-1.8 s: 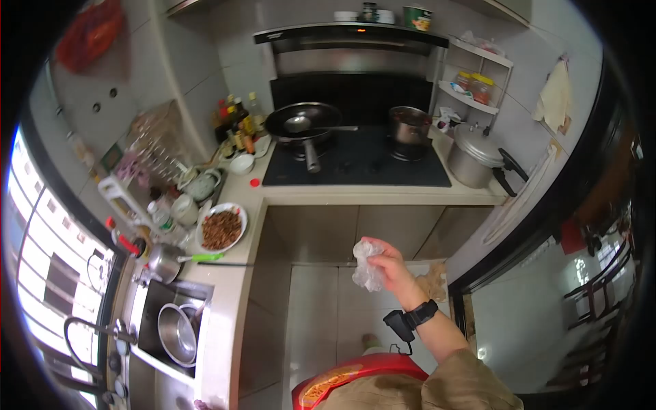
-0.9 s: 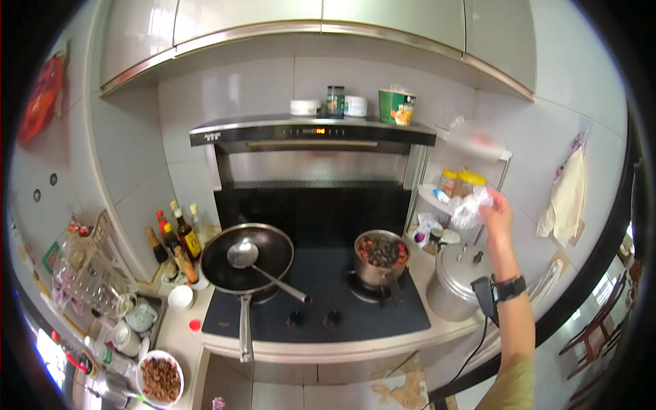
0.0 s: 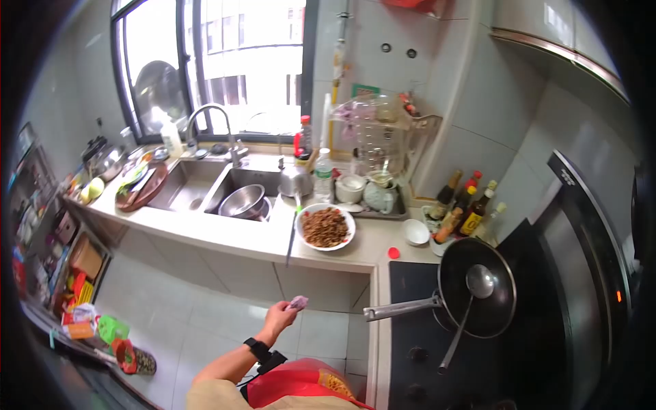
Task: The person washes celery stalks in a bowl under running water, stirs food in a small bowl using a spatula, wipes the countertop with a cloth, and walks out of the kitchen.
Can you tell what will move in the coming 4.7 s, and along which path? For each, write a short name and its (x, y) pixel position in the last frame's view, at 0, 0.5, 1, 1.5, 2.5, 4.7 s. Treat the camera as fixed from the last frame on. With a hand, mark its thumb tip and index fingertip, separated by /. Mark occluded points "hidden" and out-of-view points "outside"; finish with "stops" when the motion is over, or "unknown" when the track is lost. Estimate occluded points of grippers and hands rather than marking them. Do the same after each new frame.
small purple cloth: (298, 302) (257, 277) (198, 225) (182, 214) (206, 222) hidden
left hand: (295, 310)/(295, 309) (254, 284)/(254, 283) (200, 234)/(196, 225) (177, 222)/(179, 215) (197, 226)/(204, 223) unknown

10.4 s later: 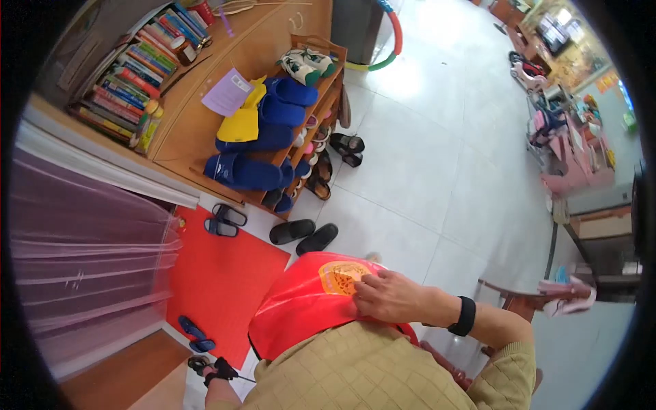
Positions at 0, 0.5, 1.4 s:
left hand: (201, 356)/(207, 353) (299, 319)/(308, 318) (433, 137)/(432, 150)
right hand: (372, 307)/(367, 300) (469, 130)/(468, 127) (422, 2)/(420, 1)

